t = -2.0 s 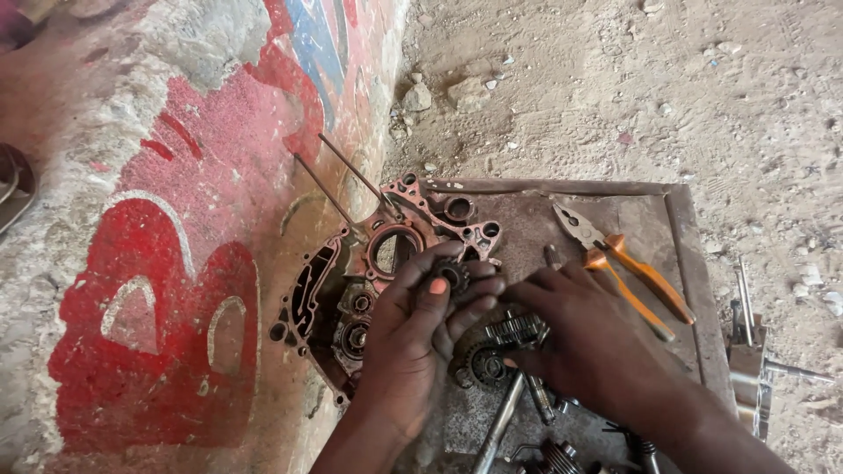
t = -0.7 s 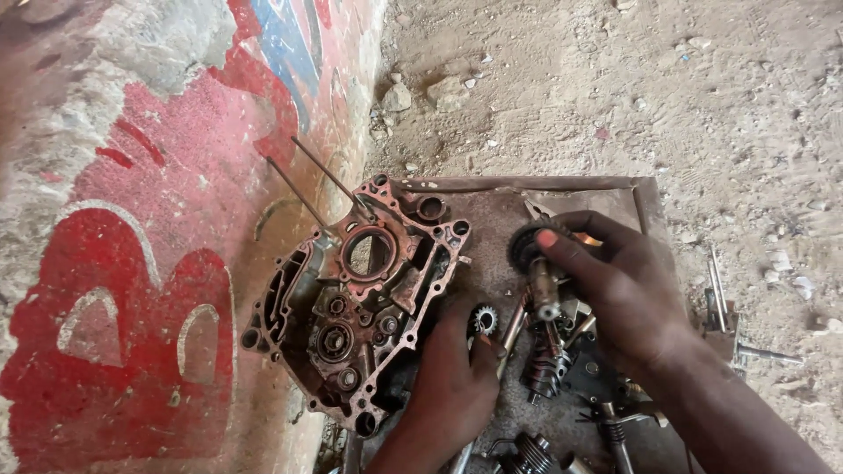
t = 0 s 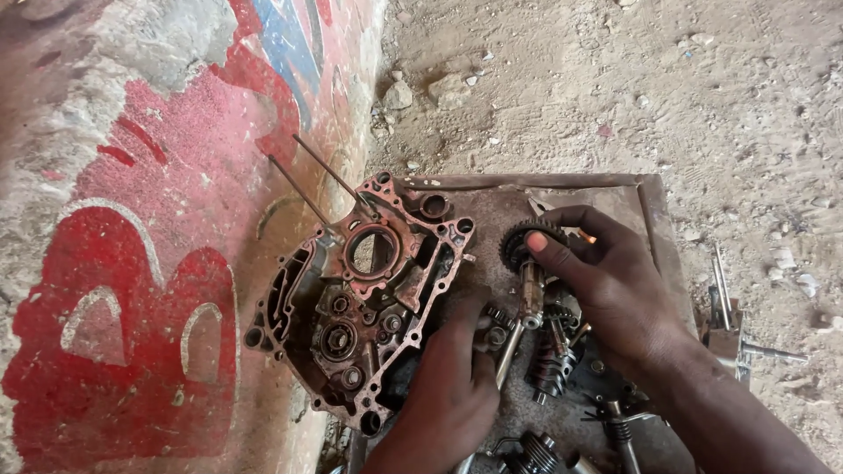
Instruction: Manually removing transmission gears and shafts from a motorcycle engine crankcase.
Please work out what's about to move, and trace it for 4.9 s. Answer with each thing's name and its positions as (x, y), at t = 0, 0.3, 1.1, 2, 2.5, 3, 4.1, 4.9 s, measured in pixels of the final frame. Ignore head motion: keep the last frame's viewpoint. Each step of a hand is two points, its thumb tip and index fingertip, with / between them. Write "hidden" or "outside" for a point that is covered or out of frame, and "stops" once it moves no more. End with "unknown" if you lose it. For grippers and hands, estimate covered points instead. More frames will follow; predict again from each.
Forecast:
transmission shaft with large gear: (531, 267) (517, 277) (487, 287) (468, 298) (474, 310) (457, 306) (457, 300) (471, 303)
left hand: (479, 362)/(495, 292) (461, 290)/(497, 279) (482, 321)/(510, 280) (489, 315)/(496, 303) (449, 316)/(490, 331) (441, 327)/(485, 303) (454, 333)/(457, 326) (470, 337)/(465, 325)
right hand: (529, 241)/(535, 227) (516, 270)/(518, 220) (503, 308)/(489, 241) (505, 290)/(482, 254) (587, 211)/(517, 231) (567, 215)/(506, 218) (542, 231)/(495, 243) (521, 250)/(482, 239)

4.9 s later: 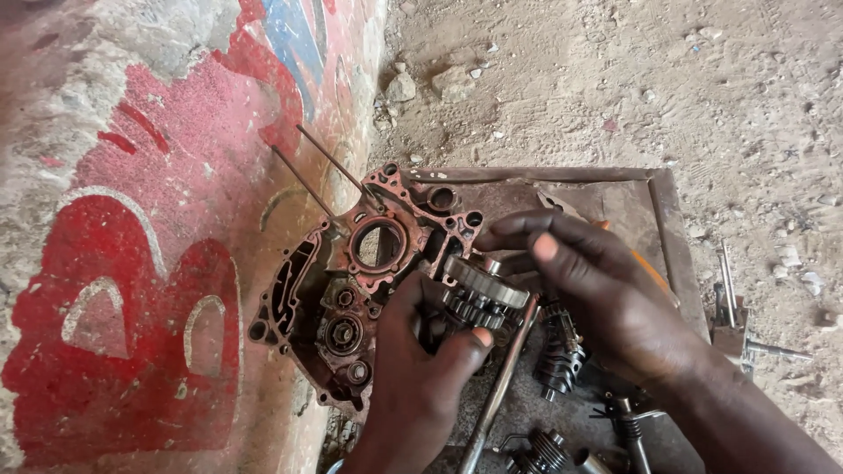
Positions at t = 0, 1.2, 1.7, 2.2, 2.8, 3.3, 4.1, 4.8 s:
left hand: (478, 332)/(473, 320) (495, 317)/(471, 304) (492, 323)/(465, 308) (488, 314)/(463, 300) (494, 321)/(458, 293) (451, 327)/(438, 318) (453, 329)/(435, 324) (451, 335)/(431, 315)
right hand: (533, 243)/(491, 233) (518, 264)/(487, 239) (524, 248)/(486, 238) (531, 240)/(481, 234) (521, 257)/(477, 238) (534, 227)/(495, 238) (528, 237)/(486, 235) (527, 234)/(483, 239)

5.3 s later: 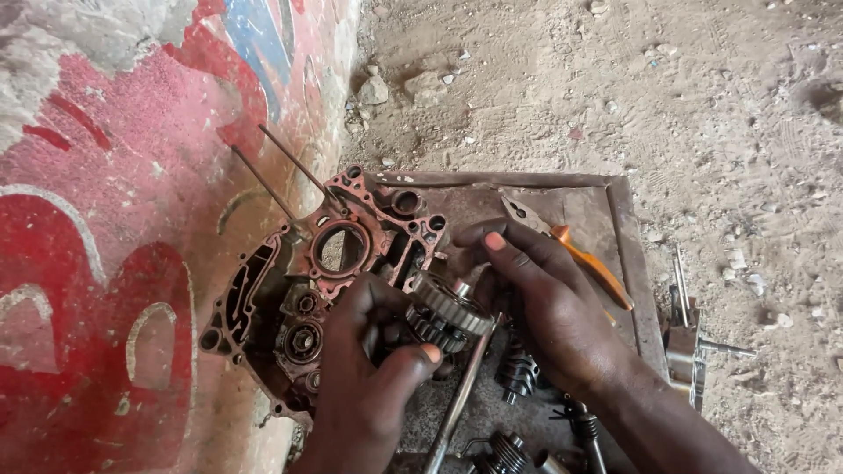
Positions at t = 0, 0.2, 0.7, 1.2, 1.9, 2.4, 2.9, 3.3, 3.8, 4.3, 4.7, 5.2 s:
transmission shaft with large gear: (445, 315) (446, 317) (439, 309) (439, 313) (435, 311) (426, 305) (422, 308) (417, 304) (429, 314) (427, 311) stops
left hand: (426, 347)/(408, 337) (426, 348)/(403, 339) (425, 344)/(407, 329) (421, 344)/(406, 327) (421, 340)/(406, 326) (412, 340)/(393, 312) (409, 342)/(393, 319) (404, 333)/(392, 310) (415, 347)/(399, 321) (412, 347)/(393, 319) (406, 350)/(388, 315) (407, 343)/(390, 316)
right hand: (487, 237)/(452, 240) (484, 242)/(451, 251) (483, 238)/(446, 236) (481, 244)/(448, 252) (479, 243)/(450, 240) (479, 245)/(453, 242) (482, 239)/(453, 245) (497, 232)/(456, 251) (496, 235)/(461, 249) (487, 235)/(451, 244) (485, 239)/(456, 239) (473, 252)/(438, 250)

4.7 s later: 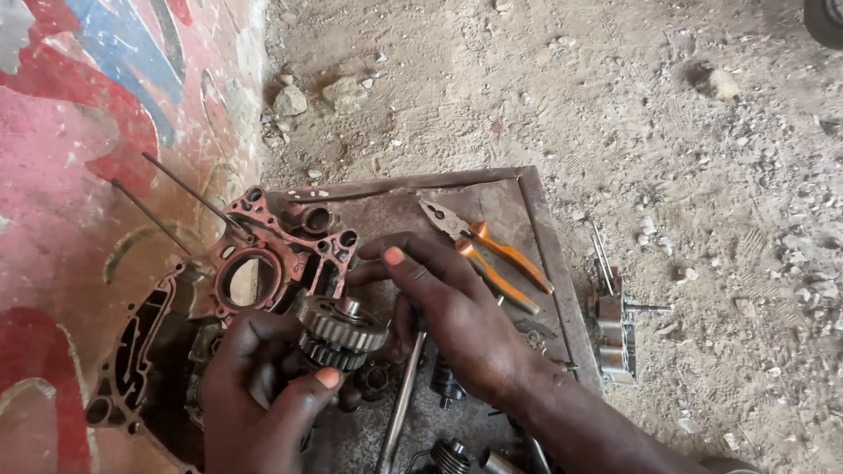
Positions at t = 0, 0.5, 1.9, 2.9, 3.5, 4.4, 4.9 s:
transmission shaft with large gear: (339, 336) (338, 336) (334, 345) (316, 370) (305, 372) (303, 367) (302, 365)
left hand: (327, 381)/(303, 346) (325, 373)/(304, 347) (359, 356)/(338, 347) (299, 317)/(361, 299) (276, 318)/(346, 301) (285, 317)/(333, 303) (274, 316)/(340, 295)
right hand: (387, 252)/(362, 255) (375, 269)/(344, 270) (346, 319)/(342, 302) (346, 316)/(338, 290) (341, 348)/(340, 256) (330, 378)/(322, 284) (331, 371)/(321, 290)

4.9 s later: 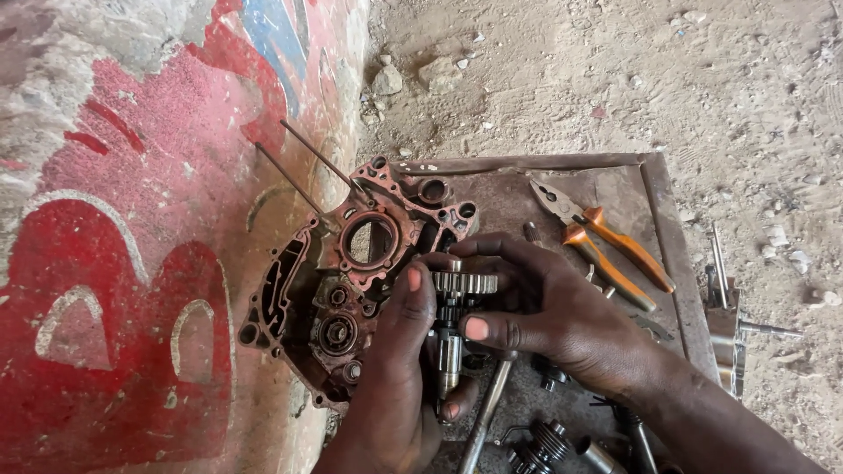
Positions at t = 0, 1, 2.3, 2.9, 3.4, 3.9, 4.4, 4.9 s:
transmission shaft with large gear: (453, 316) (489, 303) (516, 355) (525, 380) (521, 398) stops
transmission shaft with small gear cluster: hidden (529, 308) (545, 273) (528, 255) (511, 253) (473, 276) (483, 302) (463, 306)
left hand: (415, 271)/(467, 261) (445, 293)/(479, 250) (527, 377)/(515, 315) (540, 410)/(530, 359) (496, 311)/(499, 274) (425, 282)/(429, 287) (500, 334)/(486, 275) (487, 312)/(497, 302)
right hand: (466, 328)/(448, 255) (496, 272)/(486, 265) (520, 298)/(534, 238) (520, 268)/(515, 254) (511, 282)/(503, 221) (488, 306)/(480, 234) (491, 318)/(481, 253) (478, 311)/(472, 240)

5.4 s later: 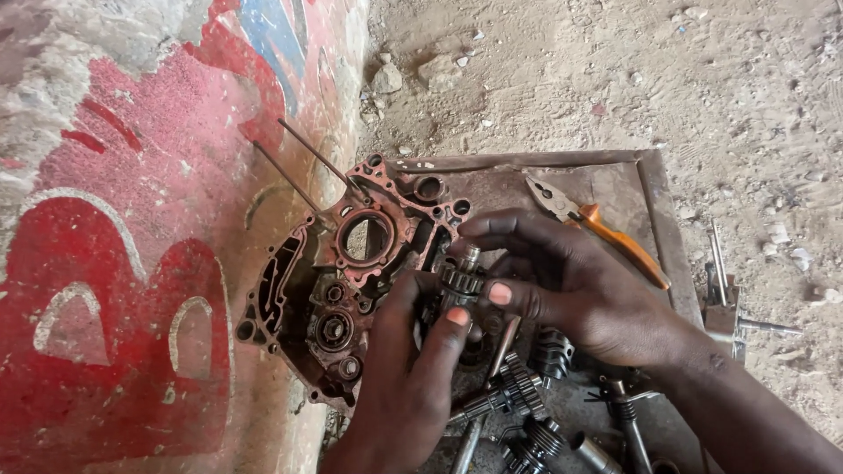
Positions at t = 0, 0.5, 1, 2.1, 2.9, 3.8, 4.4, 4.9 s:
transmission shaft with small gear cluster: (457, 292) (457, 296) (456, 298) (464, 306) (468, 308) (489, 285) (475, 270) (483, 279)
left hand: (455, 308)/(469, 302) (483, 317)/(466, 264) (490, 324)/(436, 256) (502, 330)/(429, 232) (504, 331)/(435, 235) (490, 327)/(501, 341) (456, 307)/(483, 301) (478, 305)/(508, 303)
right hand: (488, 293)/(462, 238) (483, 293)/(471, 229) (489, 268)/(464, 235) (478, 308)/(458, 239) (479, 308)/(459, 231) (503, 255)/(511, 206) (482, 306)/(460, 228) (493, 262)/(494, 204)

